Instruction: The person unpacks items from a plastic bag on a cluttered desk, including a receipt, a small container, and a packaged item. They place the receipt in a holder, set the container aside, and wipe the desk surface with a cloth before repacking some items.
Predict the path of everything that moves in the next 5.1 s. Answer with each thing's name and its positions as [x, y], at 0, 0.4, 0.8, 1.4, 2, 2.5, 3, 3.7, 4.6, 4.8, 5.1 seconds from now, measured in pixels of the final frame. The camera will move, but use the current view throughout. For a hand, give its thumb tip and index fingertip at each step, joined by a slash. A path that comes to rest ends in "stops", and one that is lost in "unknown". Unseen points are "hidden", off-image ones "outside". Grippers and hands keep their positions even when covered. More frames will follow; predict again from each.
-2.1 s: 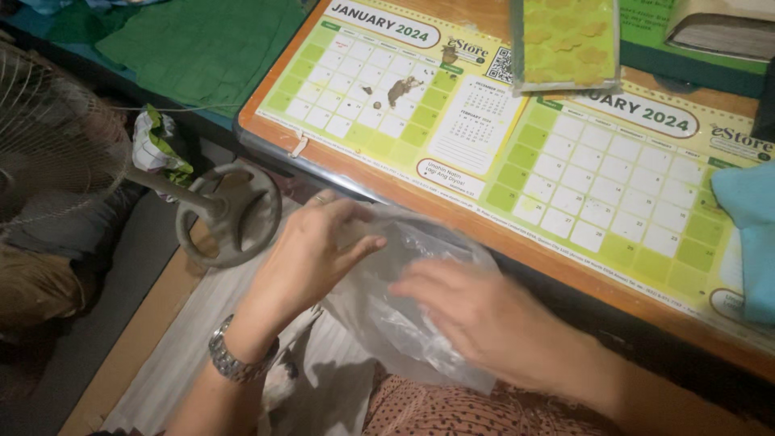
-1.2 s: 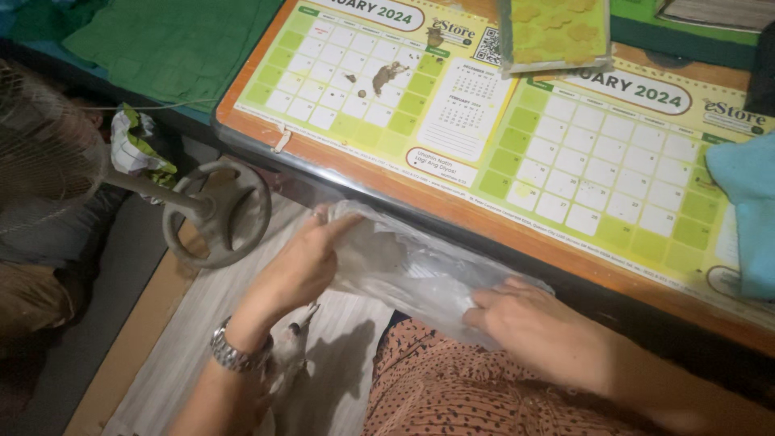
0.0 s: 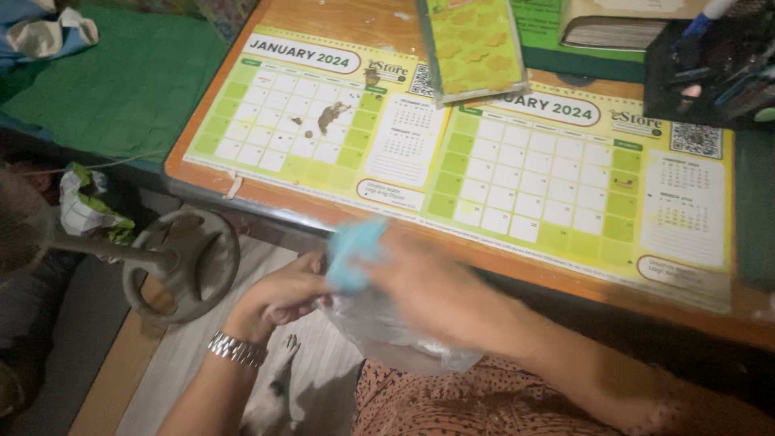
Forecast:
translucent white plastic bag: [394, 329] [409, 318] [405, 322] [346, 289] [360, 311] [380, 317] [339, 323] [377, 294] [369, 293] stops
light blue cloth: [355, 254] [380, 159] [561, 171] [218, 116] [397, 233] [606, 213] [370, 233] [710, 146] stops
small white paper scrap: [234, 187] [234, 187] [234, 187] [234, 187] [234, 187] [234, 187] [234, 187] [234, 187] [234, 187] [234, 187] [244, 198]
left hand: [346, 286]/[346, 262] [334, 291]/[344, 251] [330, 296]/[334, 256] [276, 270]/[274, 232] [318, 282]/[315, 248] [336, 297]/[331, 262] [321, 283]/[322, 257] [326, 301]/[319, 248] [324, 311]/[322, 253] [320, 321]/[322, 261] [320, 309]/[317, 256]
right hand: [387, 267]/[366, 257] [401, 201]/[360, 180] [536, 182]/[537, 158] [270, 131]/[220, 112] [417, 268]/[399, 253] [588, 259]/[572, 242] [364, 280]/[334, 256] [366, 181]/[351, 152] [256, 194]/[252, 191] [258, 187]/[253, 185] [252, 186]/[245, 178]

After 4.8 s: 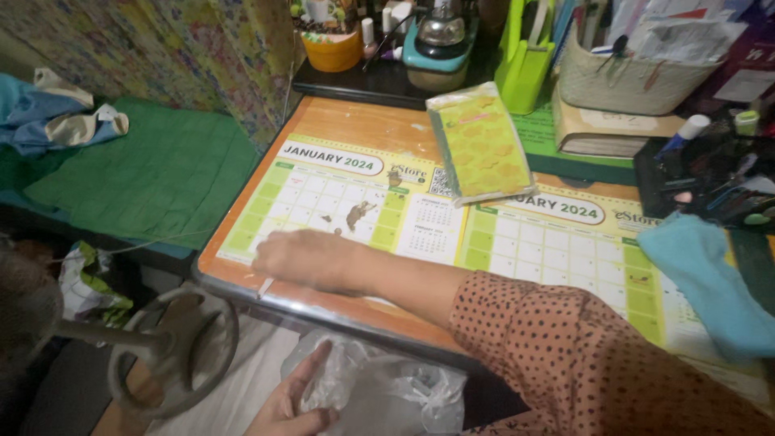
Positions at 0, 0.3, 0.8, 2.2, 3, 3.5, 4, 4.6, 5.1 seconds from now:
translucent white plastic bag: [378, 390] [377, 389] [378, 395] [473, 212] [386, 231] [333, 192] [369, 170] [366, 199] [318, 147]
small white paper scrap: [265, 287] [269, 294] [275, 305] hidden hidden hidden hidden hidden hidden
clear zip bag with orange strip: [481, 145] [481, 145] [481, 145] [481, 145] [481, 145] [481, 145] [481, 145] [481, 145] [466, 140]
left hand: [324, 416]/[329, 347] [328, 404]/[325, 343] [319, 423]/[320, 347] [432, 247]/[437, 142] [269, 246]/[282, 215] [240, 233]/[246, 205] [358, 249]/[305, 179] [323, 256]/[330, 222] [277, 168]/[255, 151]
right hand: [275, 278]/[271, 275] [270, 276]/[263, 268] [281, 298]/[288, 295] [524, 211]/[523, 207] [385, 219]/[367, 203] [372, 206]/[369, 194] [383, 222]/[378, 208] [350, 228]/[340, 225] [473, 159]/[503, 121]

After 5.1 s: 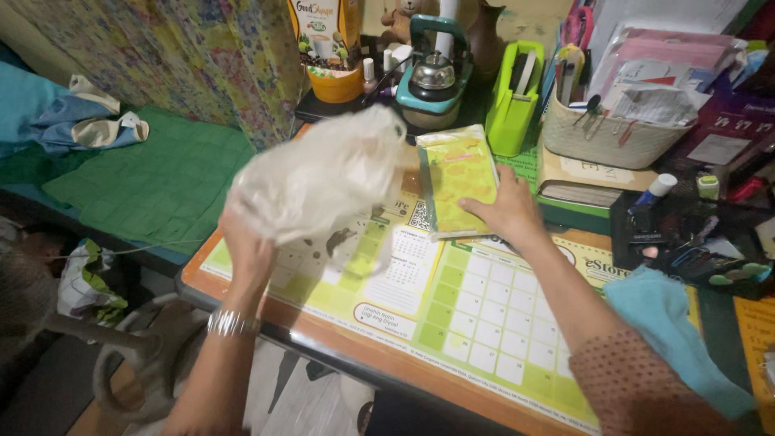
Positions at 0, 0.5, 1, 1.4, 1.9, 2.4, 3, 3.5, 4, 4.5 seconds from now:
translucent white plastic bag: [321, 179] [340, 144] [335, 158] stops
clear zip bag with orange strip: [460, 182] [565, 216] [571, 225] [570, 223] [565, 223] [577, 225] [554, 266] [541, 278] [540, 278] [547, 273]
green booklets with white papers: [459, 184] [562, 218] [569, 228] [533, 228] [526, 227] [537, 227] [524, 258] [510, 252] stops
left hand: [281, 196]/[263, 180] [292, 190]/[301, 144] [548, 219]/[549, 203] [500, 210]/[506, 196] [492, 199]/[501, 193] [500, 205]/[507, 205] [500, 214]/[478, 180] [570, 242]/[562, 253] [568, 254]/[564, 256] [575, 251]/[570, 258]
right hand: [466, 200]/[496, 167] [573, 238]/[578, 205] [641, 238]/[571, 224] [637, 245]/[629, 223] [664, 241]/[680, 229] [662, 232]/[663, 237] [598, 264]/[597, 265] [565, 266]/[562, 272] [579, 255]/[580, 258] [596, 252]/[597, 258]

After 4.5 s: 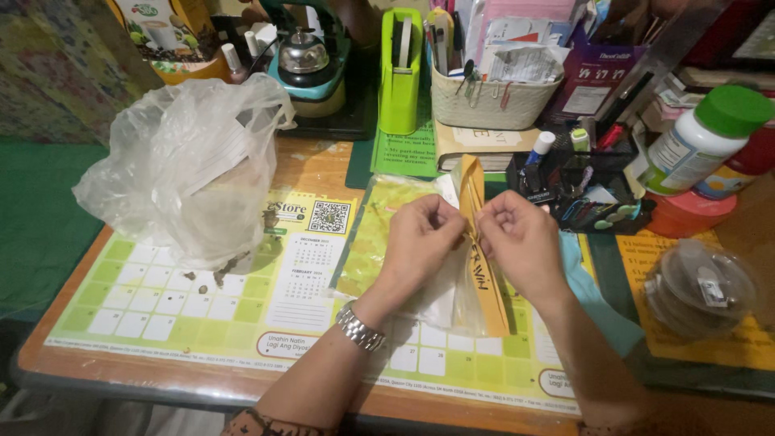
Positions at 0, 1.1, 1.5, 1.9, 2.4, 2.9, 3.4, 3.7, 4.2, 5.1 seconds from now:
clear zip bag with orange strip: [424, 257] [420, 248] [439, 261] [450, 244] [463, 258] [460, 246] [458, 223] [464, 214] [453, 215] [333, 216]
green booklets with white papers: [381, 242] [381, 242] [394, 256] [435, 256] [427, 277] [427, 252] [412, 234] [410, 229] [422, 223] [587, 170]
left hand: [461, 220]/[458, 227] [463, 201]/[456, 210] [452, 195]/[445, 213] [456, 220]/[437, 237] [469, 201]/[448, 225] [401, 180]/[383, 181] [364, 147]/[395, 158] [356, 150]/[384, 158] [348, 148]/[358, 171] [242, 158]/[245, 172]
right hand: [480, 216]/[483, 222] [471, 200]/[473, 198] [466, 210]/[471, 200] [514, 206]/[518, 190] [488, 238]/[476, 221] [462, 242]/[478, 177] [471, 203]/[475, 179] [458, 197]/[466, 173] [478, 188]/[494, 144] [657, 178]/[678, 121]

